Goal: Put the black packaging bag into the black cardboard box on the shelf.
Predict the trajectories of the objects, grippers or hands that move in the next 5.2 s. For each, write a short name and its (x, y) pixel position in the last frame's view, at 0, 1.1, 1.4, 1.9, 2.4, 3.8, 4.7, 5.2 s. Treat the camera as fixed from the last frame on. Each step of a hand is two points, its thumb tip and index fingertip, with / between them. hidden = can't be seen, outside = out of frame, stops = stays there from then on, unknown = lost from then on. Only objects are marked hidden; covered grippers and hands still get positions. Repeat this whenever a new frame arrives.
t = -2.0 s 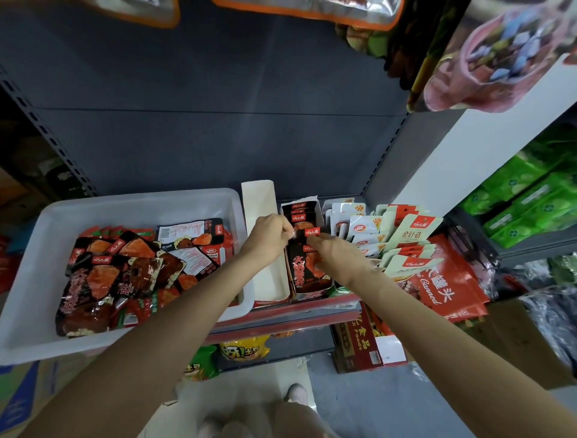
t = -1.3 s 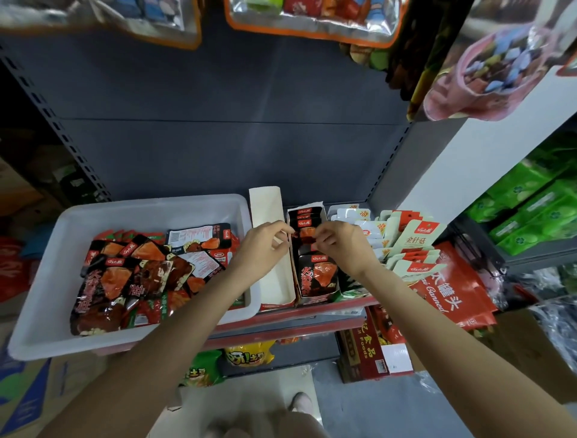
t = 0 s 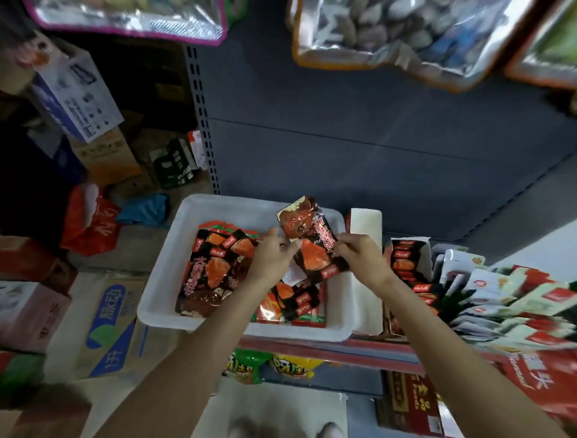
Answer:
black snack bag: (312, 239) (477, 225) (474, 224) (470, 224) (457, 221) (422, 242) (413, 242) (413, 242)
black snack bag: hidden hidden hidden hidden hidden hidden (275, 271) (320, 252)
left hand: (299, 239)/(291, 237) (388, 246)/(407, 228) (386, 249)/(406, 226) (380, 249)/(404, 227) (374, 254)/(401, 238) (400, 247)/(400, 243) (268, 283)/(261, 253) (304, 264)/(310, 238)
right hand: (338, 248)/(337, 259) (489, 213)/(485, 211) (484, 211)/(481, 209) (478, 210)/(477, 208) (465, 208)/(461, 206) (419, 232)/(412, 235) (294, 291)/(304, 261) (331, 238)/(325, 236)

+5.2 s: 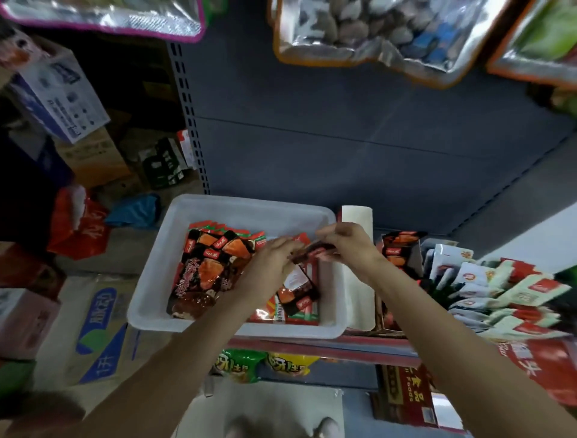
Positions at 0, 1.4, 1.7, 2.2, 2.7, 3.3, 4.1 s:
black snack bag: (311, 250) (438, 223) (438, 223) (421, 223) (409, 240) stops
black snack bag: (297, 282) (297, 282) (297, 282) (297, 282) (297, 282) (297, 282) (269, 270)
left hand: (296, 263)/(302, 237) (388, 249)/(388, 241) (389, 253)/(389, 243) (386, 246)/(387, 243) (387, 245)/(388, 250) (344, 243)/(346, 236) (256, 288)/(248, 252)
right hand: (322, 236)/(316, 235) (464, 219)/(455, 212) (463, 218)/(453, 210) (440, 217)/(435, 213) (428, 232)/(418, 235) (387, 232)/(380, 228) (281, 283)/(286, 273)

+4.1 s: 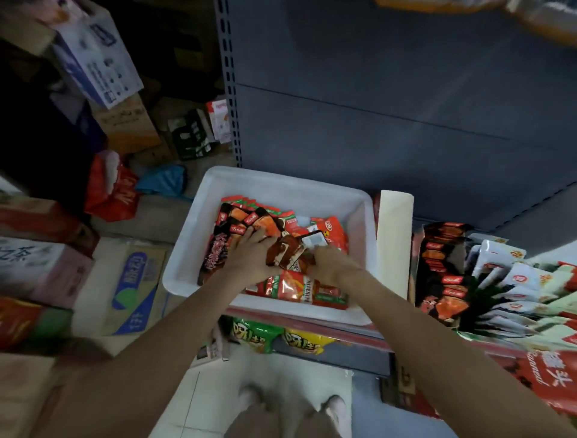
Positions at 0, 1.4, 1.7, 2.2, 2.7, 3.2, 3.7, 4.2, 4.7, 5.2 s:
black snack bag: (296, 251) (499, 215) (474, 221) (444, 225) (436, 232) (448, 232) (448, 232) (448, 232) hidden hidden
black snack bag: (264, 225) (264, 225) (264, 225) (264, 225) (264, 225) (264, 225) (274, 232) (366, 217) (497, 208) (459, 222)
left hand: (283, 268)/(276, 230) (433, 232)/(437, 224) (437, 237)/(436, 232) (427, 228)/(427, 232) (420, 229)/(421, 221) (283, 245)/(276, 221) (270, 250)/(257, 221) (354, 220)/(347, 224) (427, 241)/(434, 236) (435, 236)/(435, 235)
right hand: (308, 265)/(313, 255) (546, 202)/(537, 191) (505, 210)/(492, 201) (468, 215)/(457, 210) (452, 226)/(443, 216) (311, 250)/(308, 231) (303, 247)/(298, 241) (377, 224)/(381, 211) (514, 213)/(523, 211) (477, 228)/(481, 214)

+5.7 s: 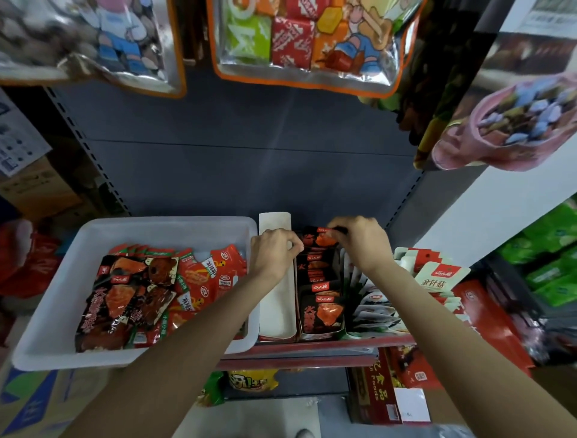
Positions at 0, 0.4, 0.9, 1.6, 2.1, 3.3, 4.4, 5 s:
black snack bag: (151, 304) (151, 304) (149, 292) (146, 275) (230, 243) (318, 244) (317, 239) (317, 239)
black snack bag: (140, 269) (140, 269) (140, 269) (140, 269) (140, 269) (140, 269) (140, 269) (166, 250)
left hand: (298, 240)/(302, 244) (296, 244)/(300, 246) (171, 261)/(169, 257) (118, 287)/(112, 269) (212, 250)/(198, 250) (304, 241)/(310, 230) (141, 300)/(123, 265) (142, 275)/(135, 292)
right hand: (330, 228)/(326, 227) (319, 241)/(317, 233) (205, 267)/(204, 253) (170, 266)/(162, 269) (248, 261)/(252, 247) (331, 239)/(328, 235) (158, 300)/(170, 273) (184, 257)/(179, 252)

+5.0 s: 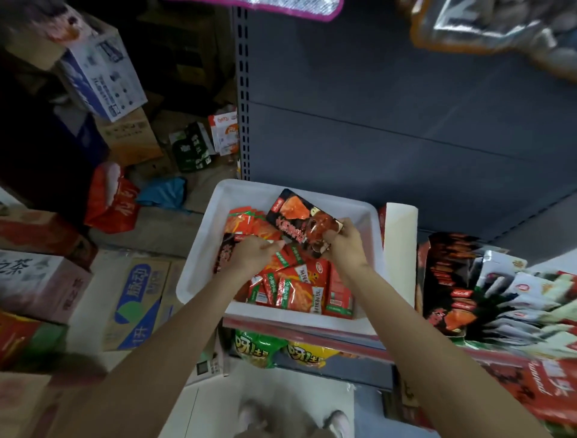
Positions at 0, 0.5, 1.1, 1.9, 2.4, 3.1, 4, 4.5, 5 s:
black snack bag: (304, 221) (438, 224) (473, 246) (452, 245) (456, 239) (456, 239) hidden hidden hidden
black snack bag: (227, 255) (227, 255) (227, 255) (227, 255) (227, 255) (254, 259) (462, 238) (519, 221) (492, 243)
left hand: (284, 240)/(276, 256) (422, 225)/(419, 224) (463, 245)/(456, 245) (449, 241)/(450, 239) (372, 236)/(370, 225) (247, 258)/(252, 235) (434, 237)/(428, 238) (448, 250)/(448, 249) (455, 245)/(450, 238)
right hand: (324, 232)/(325, 226) (459, 239)/(470, 243) (500, 248)/(496, 239) (488, 247)/(478, 247) (393, 240)/(387, 227) (262, 254)/(258, 255) (503, 235)/(514, 231) (564, 208)/(559, 204) (513, 232)/(503, 229)

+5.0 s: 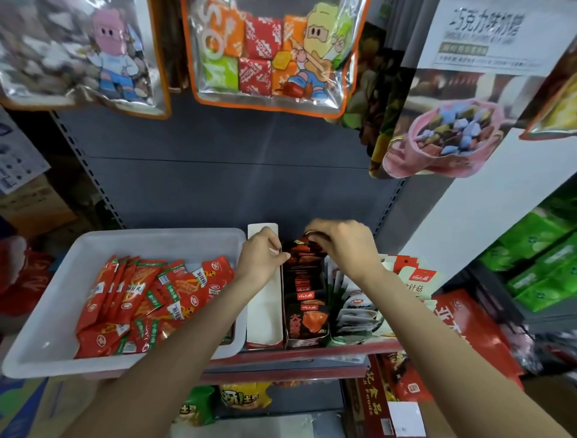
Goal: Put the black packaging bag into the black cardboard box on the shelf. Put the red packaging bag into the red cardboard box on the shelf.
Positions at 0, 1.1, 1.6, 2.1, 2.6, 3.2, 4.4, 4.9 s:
black snack bag: (307, 244) (295, 251) (300, 255) (299, 251) (297, 248) (297, 248) hidden hidden
red snack packet: (203, 275) (203, 275) (203, 275) (203, 275) (199, 277) (195, 249) (264, 251) (263, 250)
left hand: (287, 252)/(279, 247) (269, 259)/(272, 247) (288, 269)/(293, 251) (254, 264)/(259, 253) (170, 289)/(168, 260) (163, 252)/(166, 250) (236, 238)/(241, 223) (232, 245)/(239, 229)
right hand: (310, 231)/(306, 230) (307, 245)/(295, 239) (314, 246)/(303, 246) (276, 250)/(267, 247) (195, 305)/(207, 266) (196, 244)/(218, 217) (266, 233)/(262, 229) (257, 231)/(256, 228)

